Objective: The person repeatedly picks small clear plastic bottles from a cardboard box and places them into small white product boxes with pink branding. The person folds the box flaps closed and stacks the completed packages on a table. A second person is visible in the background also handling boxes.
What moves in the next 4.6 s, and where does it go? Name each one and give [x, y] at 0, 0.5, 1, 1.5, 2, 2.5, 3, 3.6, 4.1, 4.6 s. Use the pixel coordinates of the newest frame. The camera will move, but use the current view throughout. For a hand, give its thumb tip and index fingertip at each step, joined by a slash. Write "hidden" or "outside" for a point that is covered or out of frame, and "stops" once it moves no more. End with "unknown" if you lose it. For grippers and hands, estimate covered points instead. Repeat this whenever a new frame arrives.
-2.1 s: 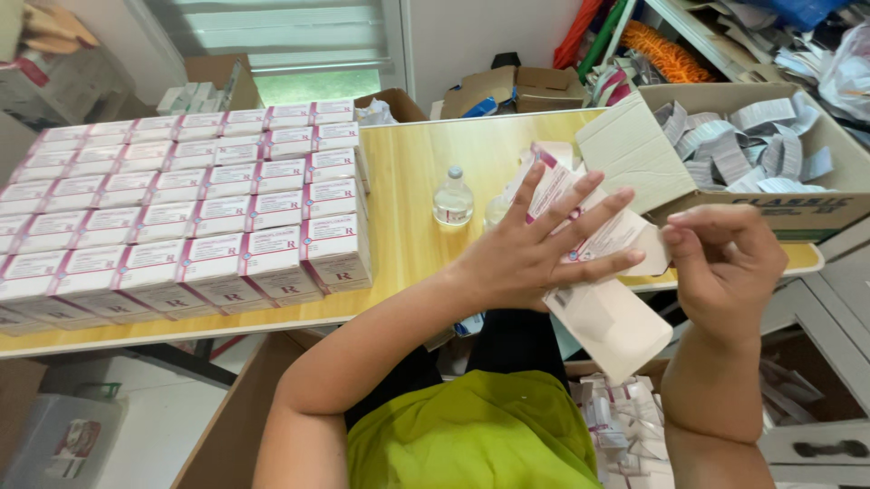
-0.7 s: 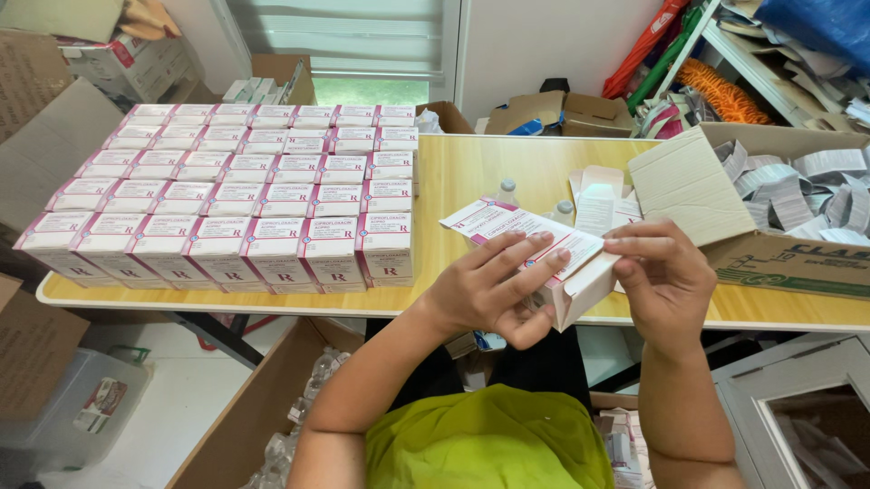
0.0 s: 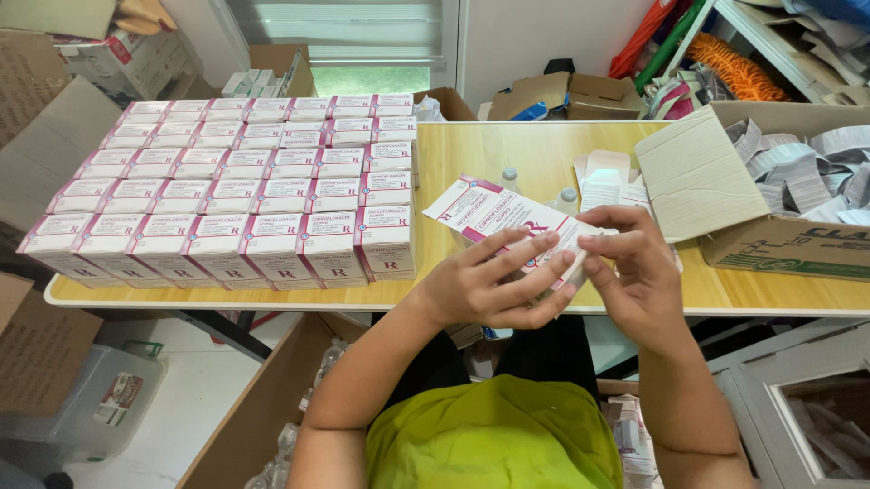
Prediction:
white and pink product box: [523, 238] [516, 269] [508, 250] [488, 241] [475, 229] stops
folded paper leaflet: hidden hidden hidden hidden [788, 161] [839, 104] [577, 156] [610, 224] [598, 263] [616, 158]
left hand: [550, 282]/[570, 285] [526, 321]/[533, 343] [518, 340]/[467, 255] [501, 278]/[452, 224] [493, 268]/[436, 219] [495, 271]/[436, 221] [490, 275]/[435, 231] [561, 240]/[575, 199] [565, 273]/[575, 261] [568, 265]/[561, 255]
right hand: [585, 263]/[588, 246] [551, 331]/[554, 241] [526, 301]/[523, 294] [777, 155]/[775, 139] [808, 150]/[813, 142] outside [611, 164]/[611, 154] [665, 221]/[664, 212] [633, 260]/[638, 241] [637, 166]/[648, 170]

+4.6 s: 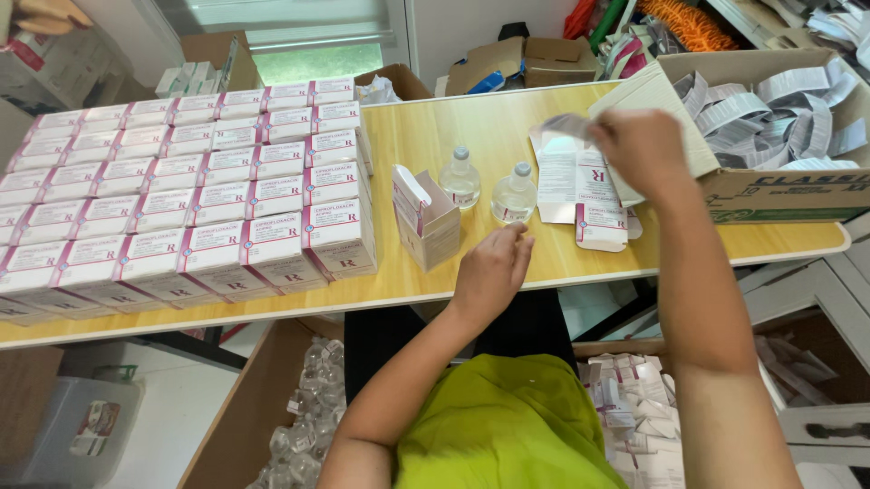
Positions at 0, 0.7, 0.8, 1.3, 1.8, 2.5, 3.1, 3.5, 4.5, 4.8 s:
white and pink product box: [427, 220] [427, 220] [427, 220] [427, 220] [427, 220] [447, 208] [475, 266] [466, 262] [467, 255] [465, 253]
small clear plastic bottle: [514, 196] [530, 225] [531, 225] [531, 228] [532, 233] [530, 245] [503, 247] [478, 294] [484, 276] [481, 275]
folded paper leaflet: [568, 125] [554, 233] [554, 238] [532, 246] [528, 252] [524, 260] [485, 263] hidden hidden hidden
left hand: [529, 242]/[522, 232] [528, 253]/[519, 216] [534, 250]/[516, 207] [536, 255]/[502, 197] [521, 281]/[502, 220] [474, 228]/[415, 177] [471, 290]/[456, 246] [474, 281]/[450, 240] [470, 270]/[456, 258] [470, 268]/[453, 261]
right hand: [589, 131]/[601, 134] [556, 217]/[534, 201] [552, 223]/[537, 205] [545, 250]/[552, 220] [508, 260]/[553, 211] [516, 270]/[543, 224] [509, 288]/[500, 218] [504, 301]/[464, 259] [490, 290]/[486, 245] [486, 285]/[488, 258]

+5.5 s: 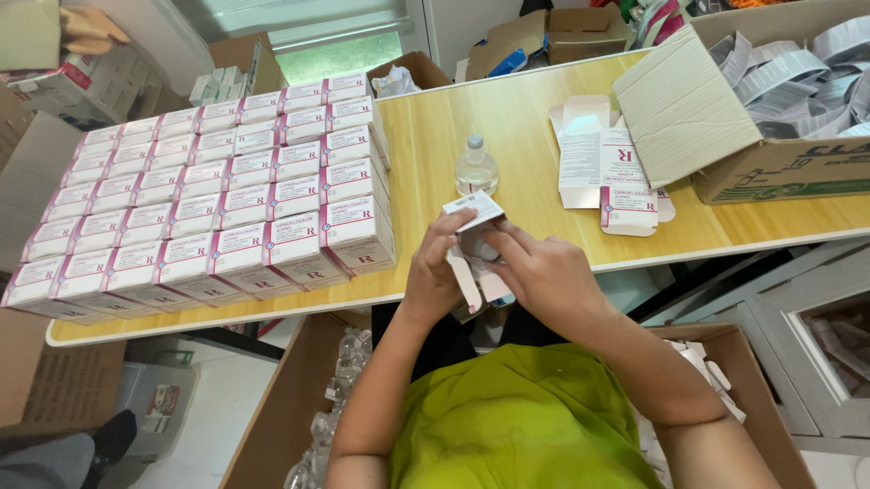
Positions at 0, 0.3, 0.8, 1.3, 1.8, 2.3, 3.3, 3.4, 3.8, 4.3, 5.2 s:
white and pink product box: [477, 247] [483, 252] [484, 248] [486, 248] [486, 251] [485, 251] [491, 253] [490, 249] [470, 215] [497, 237] [489, 237]
small clear plastic bottle: [483, 246] [484, 253] [484, 250] [485, 247] [485, 244] [485, 244] [493, 261] [490, 254] [471, 223] [493, 244] [492, 251]
left hand: [494, 261]/[453, 235] [487, 262]/[465, 244] [482, 256]/[467, 242] [489, 258]/[469, 240] [488, 261]/[462, 228] [483, 264]/[462, 224] [484, 272]/[470, 258] [472, 261]/[472, 247] [470, 259]/[434, 156] [505, 272]/[438, 205] [504, 281]/[477, 209]
right hand: [493, 268]/[492, 235] [508, 264]/[490, 234] [506, 285]/[477, 255] [503, 294]/[484, 266] [518, 313]/[485, 268] [515, 300]/[484, 264] [498, 310]/[492, 281] [495, 307]/[490, 277] [505, 271]/[492, 243] [508, 259]/[498, 229] [514, 251]/[487, 230]

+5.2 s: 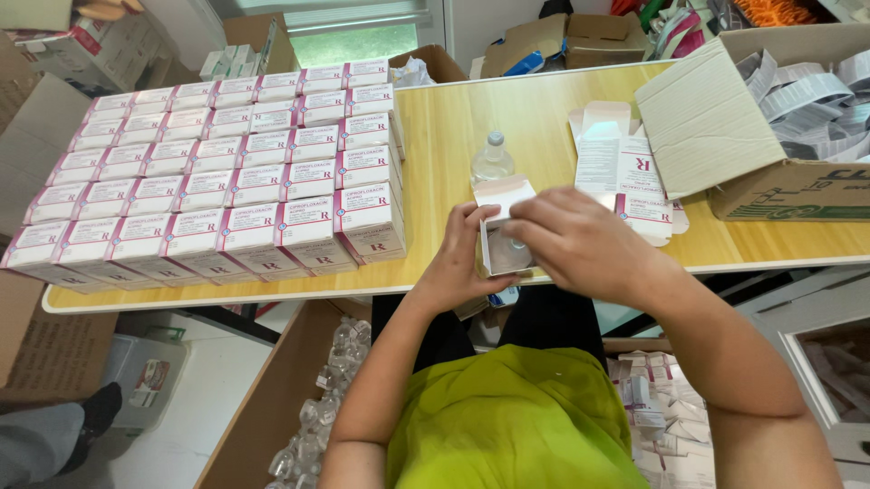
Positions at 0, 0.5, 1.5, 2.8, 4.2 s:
white and pink product box: [506, 234] [501, 234] [512, 230] [525, 221] [55, 64]
small clear plastic bottle: [508, 249] [510, 240] [513, 226] hidden hidden
left hand: [517, 280]/[495, 205] [513, 268]/[488, 194] [519, 268]/[496, 216] [532, 265]/[510, 210] [266, 243]/[188, 237]
right hand: [533, 250]/[507, 227] [515, 259]/[504, 240] [558, 215]/[547, 214] [529, 258]/[526, 214] [67, 79]/[33, 23]

